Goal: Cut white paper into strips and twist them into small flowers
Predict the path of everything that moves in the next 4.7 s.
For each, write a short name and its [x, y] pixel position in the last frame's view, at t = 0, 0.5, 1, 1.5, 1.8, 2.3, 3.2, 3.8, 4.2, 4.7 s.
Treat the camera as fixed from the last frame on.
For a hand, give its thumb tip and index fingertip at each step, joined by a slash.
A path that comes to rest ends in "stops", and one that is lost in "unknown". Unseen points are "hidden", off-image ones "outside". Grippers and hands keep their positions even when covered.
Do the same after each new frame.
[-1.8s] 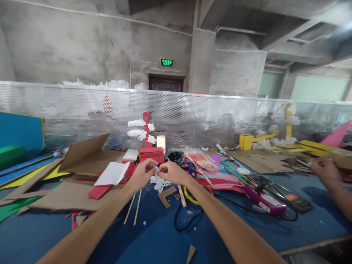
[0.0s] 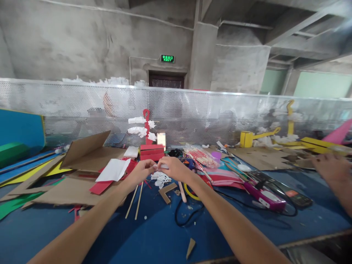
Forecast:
right hand: [159, 170]/[158, 169] [160, 167]/[158, 167] [160, 165]/[159, 167] [161, 164]/[162, 170] [160, 161]/[164, 172] [162, 163]/[162, 165] [160, 167]/[159, 167] [162, 165]/[161, 165] [161, 161]/[168, 170] [161, 167]/[162, 168]

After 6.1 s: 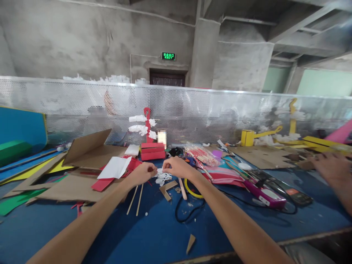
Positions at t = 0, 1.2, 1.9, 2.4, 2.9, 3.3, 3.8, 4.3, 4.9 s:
white paper sheet: [115, 168] [116, 163] [149, 160] [154, 163] [149, 161] [150, 162] [144, 157] [137, 150] [137, 150]
yellow-handled scissors: [192, 188] [192, 188] [192, 188] [192, 188] [192, 188] [192, 185] [190, 173] [180, 165] [176, 168]
left hand: [158, 172]/[156, 175] [112, 161]/[112, 157] [149, 154]/[145, 147] [155, 162]/[157, 154] [154, 161]/[153, 160] [152, 161]/[153, 157] [150, 160]/[150, 157] [144, 153]/[143, 147] [145, 153]/[143, 145]
right hand: [163, 171]/[165, 172] [166, 166]/[168, 168] [155, 163]/[154, 158] [160, 158]/[160, 161] [167, 159]/[168, 160] [193, 189]/[196, 180] [192, 177]/[191, 171] [177, 170]/[175, 160] [172, 175]/[172, 168]

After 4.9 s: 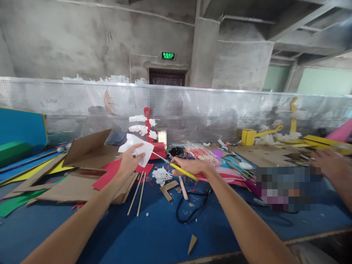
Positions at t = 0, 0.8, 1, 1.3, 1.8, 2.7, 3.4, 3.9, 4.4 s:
right hand: [173, 176]/[172, 168] [171, 170]/[172, 167] [171, 169]/[172, 167] [172, 169]/[172, 168] [171, 169]/[171, 167] [170, 170]/[170, 166] [168, 168]/[168, 166] stops

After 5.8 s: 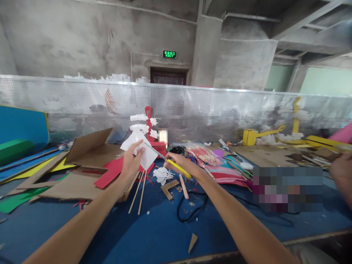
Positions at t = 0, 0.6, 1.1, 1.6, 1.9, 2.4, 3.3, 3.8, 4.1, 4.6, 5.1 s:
white paper sheet: [140, 150] [140, 149] [144, 150] [145, 151] [146, 151] [146, 154] [147, 153] [148, 155] [149, 156] [148, 156] [120, 154]
left hand: [144, 149]/[143, 140] [144, 148]/[143, 139] [146, 150]/[144, 139] [148, 151]/[145, 140] [148, 151]/[146, 141] [150, 153]/[152, 148] [150, 153]/[152, 148] [151, 155]/[155, 151] [152, 156]/[157, 152] [148, 154]/[151, 152] [122, 157]/[124, 153]
right hand: [165, 166]/[167, 164] [164, 166]/[166, 165] [164, 164]/[166, 166] [163, 165]/[165, 164] [164, 163]/[166, 163] [164, 165]/[166, 161] [162, 162]/[166, 162] [163, 160]/[166, 163] [162, 159]/[167, 163] [164, 157]/[169, 161] [174, 166]/[178, 162]

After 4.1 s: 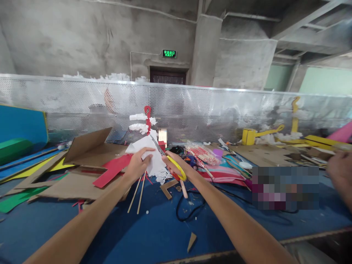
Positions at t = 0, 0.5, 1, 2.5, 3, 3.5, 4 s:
white paper sheet: [148, 155] [147, 156] [119, 153] [110, 166] stops
yellow-handled scissors: [172, 162] [174, 160] [179, 165] [186, 180] stops
long white paper strip: hidden hidden [145, 167] [145, 167] [144, 167] [139, 152] [152, 162]
left hand: [151, 156]/[156, 151] [147, 153]/[150, 152] [122, 156]/[124, 152] [137, 169]/[143, 167] [139, 165]/[140, 167] [141, 154]/[142, 155] [156, 157]/[155, 160]
right hand: [161, 159]/[166, 162] [163, 157]/[168, 160] [173, 165]/[178, 161] unknown

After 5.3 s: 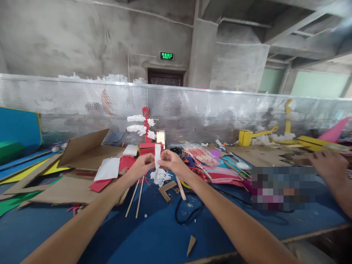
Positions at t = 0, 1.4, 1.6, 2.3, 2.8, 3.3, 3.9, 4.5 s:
long white paper strip: [158, 157] [159, 166] [158, 167] [157, 164] [157, 165] [158, 161] stops

